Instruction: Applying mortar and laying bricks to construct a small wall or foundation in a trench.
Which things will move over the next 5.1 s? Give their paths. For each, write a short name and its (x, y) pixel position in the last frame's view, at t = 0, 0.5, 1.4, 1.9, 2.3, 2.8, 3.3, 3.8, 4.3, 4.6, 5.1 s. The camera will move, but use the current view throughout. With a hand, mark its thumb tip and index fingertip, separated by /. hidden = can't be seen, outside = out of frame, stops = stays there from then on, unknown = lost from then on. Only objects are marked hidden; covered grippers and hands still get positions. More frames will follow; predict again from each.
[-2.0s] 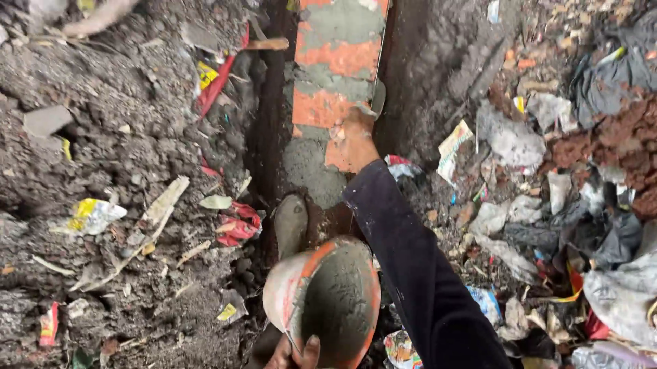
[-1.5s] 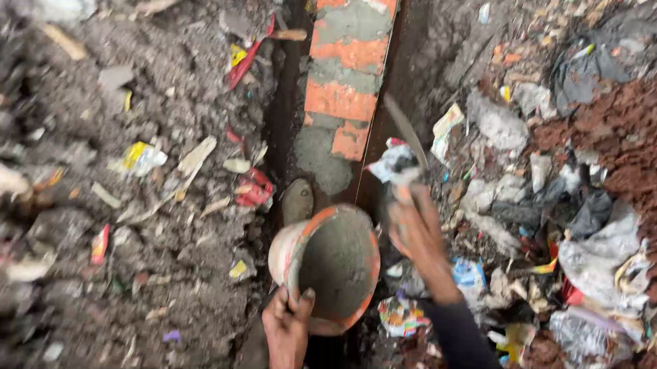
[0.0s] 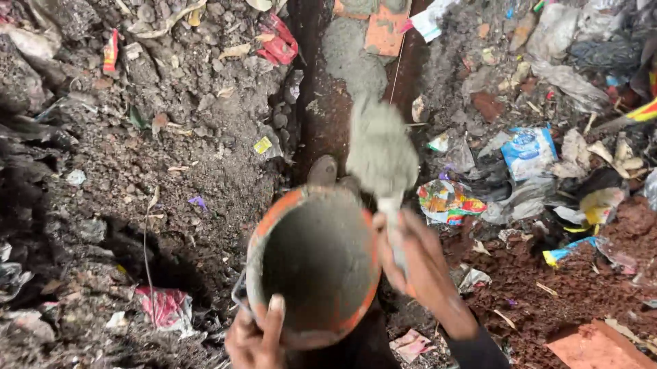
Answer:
orange mortar bucket: (312, 266) (282, 265) (386, 292) (319, 253) (288, 277) outside hidden hidden hidden hidden outside
metal trowel: (386, 179) (356, 134) (394, 271) (347, 288) (378, 130) outside hidden hidden hidden hidden outside
left hand: (284, 307)/(277, 301) (261, 295)/(261, 303) (377, 357)/(357, 365) (284, 293)/(278, 316) (263, 324)/(257, 321) outside unknown
right hand: (396, 225)/(376, 225) (357, 169)/(350, 154) (388, 288)/(389, 272) (386, 324)/(355, 332) (364, 157)/(373, 152) outside unknown

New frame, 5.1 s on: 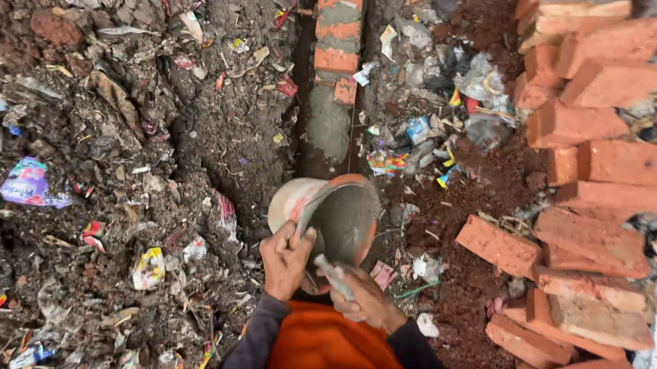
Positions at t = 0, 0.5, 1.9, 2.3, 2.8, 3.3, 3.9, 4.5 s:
orange mortar bucket: (325, 231) (304, 197) (324, 190) (352, 184) (362, 168) (374, 167) (379, 177) (352, 189)
metal trowel: (323, 263) (326, 188) (347, 188) (357, 178) (375, 172) (364, 187) (386, 175) (350, 225)
left hand: (313, 232)/(297, 245) (293, 216)/(288, 233) (298, 201)/(292, 211) (325, 188)/(327, 187) (350, 169)/(335, 184) (352, 164)/(341, 177) (373, 179)/(354, 193) (333, 175)/(326, 193)
right hand: (341, 268)/(323, 274) (343, 208)/(333, 206) (358, 201)/(357, 190) (369, 205)/(363, 184) (379, 200)/(384, 180) (377, 218)/(375, 199) (383, 202)/(385, 184) (375, 240)/(358, 238)

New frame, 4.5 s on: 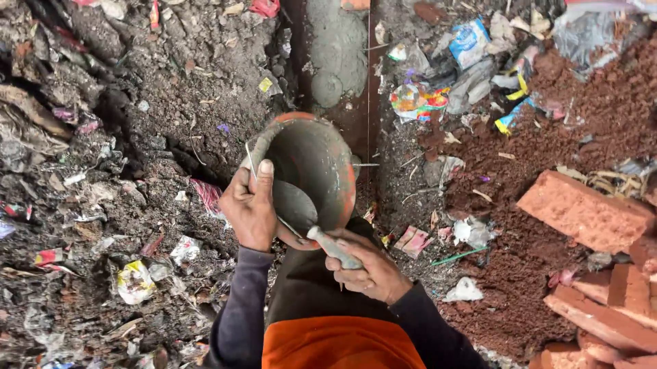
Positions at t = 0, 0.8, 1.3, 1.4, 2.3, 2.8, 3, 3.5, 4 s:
orange mortar bucket: (301, 179) (120, 225) outside outside hidden hidden hidden hidden hidden
metal trowel: (308, 225) (350, 75) (220, 238) (218, 279) outside outside outside (134, 359) hidden
left hand: (266, 165)/(261, 192) (171, 224)/(179, 249) (81, 264)/(66, 298) (10, 273)/(6, 309) unknown
right hand: (343, 245)/(321, 242) (346, 122)/(354, 105) (247, 287)/(240, 248) (243, 333)/(244, 289) outside outside outside outside/(177, 357) (181, 322)/(150, 236)

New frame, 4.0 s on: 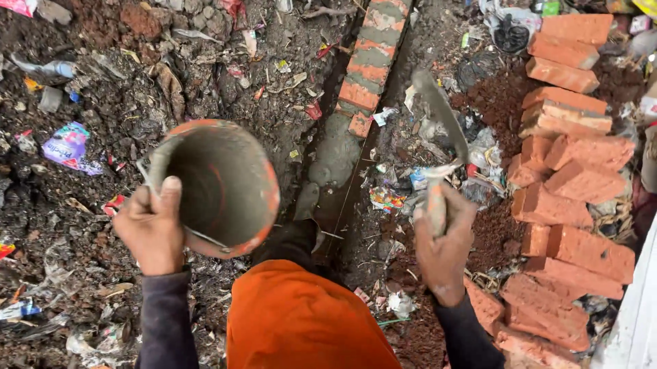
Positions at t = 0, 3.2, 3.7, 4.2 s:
orange mortar bucket: (214, 188) outside outside hidden
metal trowel: (443, 149) hidden hidden (439, 245)
left hand: (172, 179)/(171, 200) outside outside (164, 56)/(158, 48)

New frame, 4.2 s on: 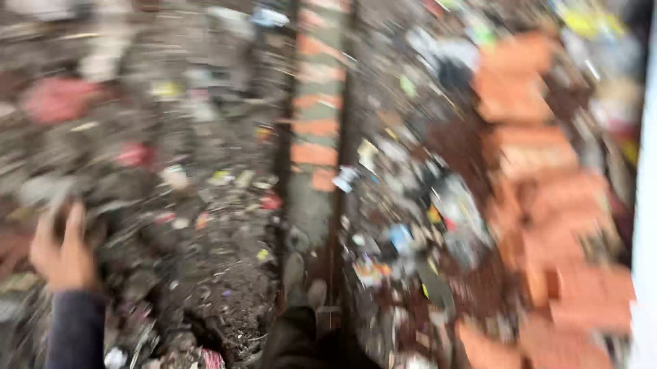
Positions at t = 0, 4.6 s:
metal trowel: (435, 292) (371, 300)
left hand: (84, 210)/(75, 202) (336, 230)/(334, 207)
right hand: (428, 367)/(443, 352) (359, 321)/(365, 322)

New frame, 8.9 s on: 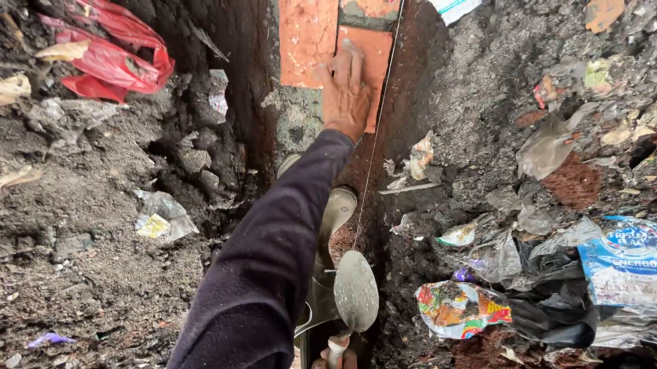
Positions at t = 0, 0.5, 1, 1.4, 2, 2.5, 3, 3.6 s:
metal trowel: hidden (352, 304) (346, 232) (367, 184) (354, 181) (328, 205) (314, 171) (337, 205)
red brick: (364, 77) (364, 80) (357, 111) stops
left hand: (358, 93)/(356, 83) (353, 117)/(362, 81) (316, 317)/(309, 303) (306, 300)/(305, 293) (308, 297)/(309, 289) (311, 298)/(311, 289) (312, 298)/(311, 290) (317, 302)/(315, 290)

